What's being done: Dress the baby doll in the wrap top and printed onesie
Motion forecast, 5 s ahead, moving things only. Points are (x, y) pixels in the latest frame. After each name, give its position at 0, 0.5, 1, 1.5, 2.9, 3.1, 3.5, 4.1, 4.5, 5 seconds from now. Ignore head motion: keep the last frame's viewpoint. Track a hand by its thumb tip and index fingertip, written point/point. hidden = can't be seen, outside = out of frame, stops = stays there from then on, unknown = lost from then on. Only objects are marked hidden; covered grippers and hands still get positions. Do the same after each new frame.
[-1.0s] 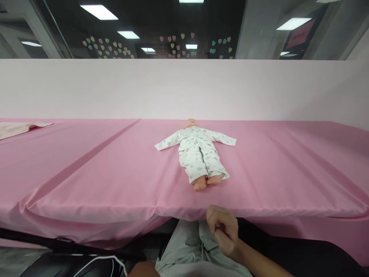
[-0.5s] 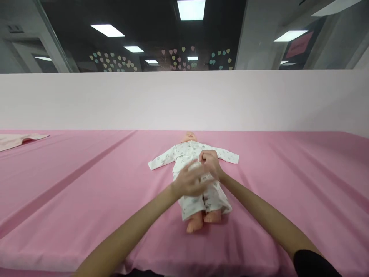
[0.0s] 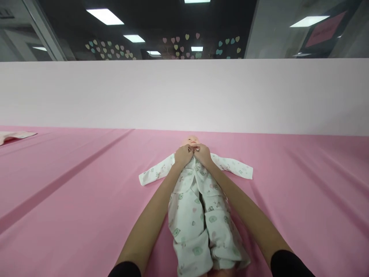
white printed baby top: (193, 167) (193, 167) (195, 166) (195, 169) stops
left hand: (192, 148)/(192, 150) (191, 149)/(192, 152) (193, 150)/(192, 155) (193, 160)/(190, 163) (196, 169)/(198, 159) (192, 171)/(195, 161) (194, 172)/(194, 161) (190, 170)/(199, 160) (192, 168)/(204, 153) (195, 163)/(194, 158)
right hand: (195, 150)/(190, 147) (196, 150)/(194, 148) (198, 150)/(195, 149) (199, 158)/(197, 160) (201, 170)/(202, 173) (196, 173)/(198, 174) (197, 173)/(198, 173) (196, 172)/(198, 171) (198, 172)/(197, 171) (198, 166)/(203, 167)

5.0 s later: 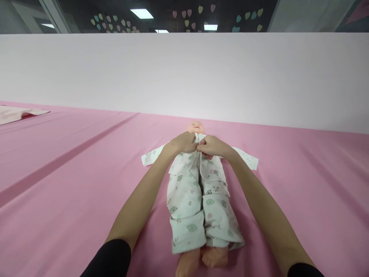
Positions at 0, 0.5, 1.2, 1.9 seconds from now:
white printed baby pants: (202, 205) (202, 205) (206, 218) outside
right hand: (200, 150)/(205, 152) (249, 136)/(249, 133) (203, 162)/(205, 160) (205, 202)/(214, 186)

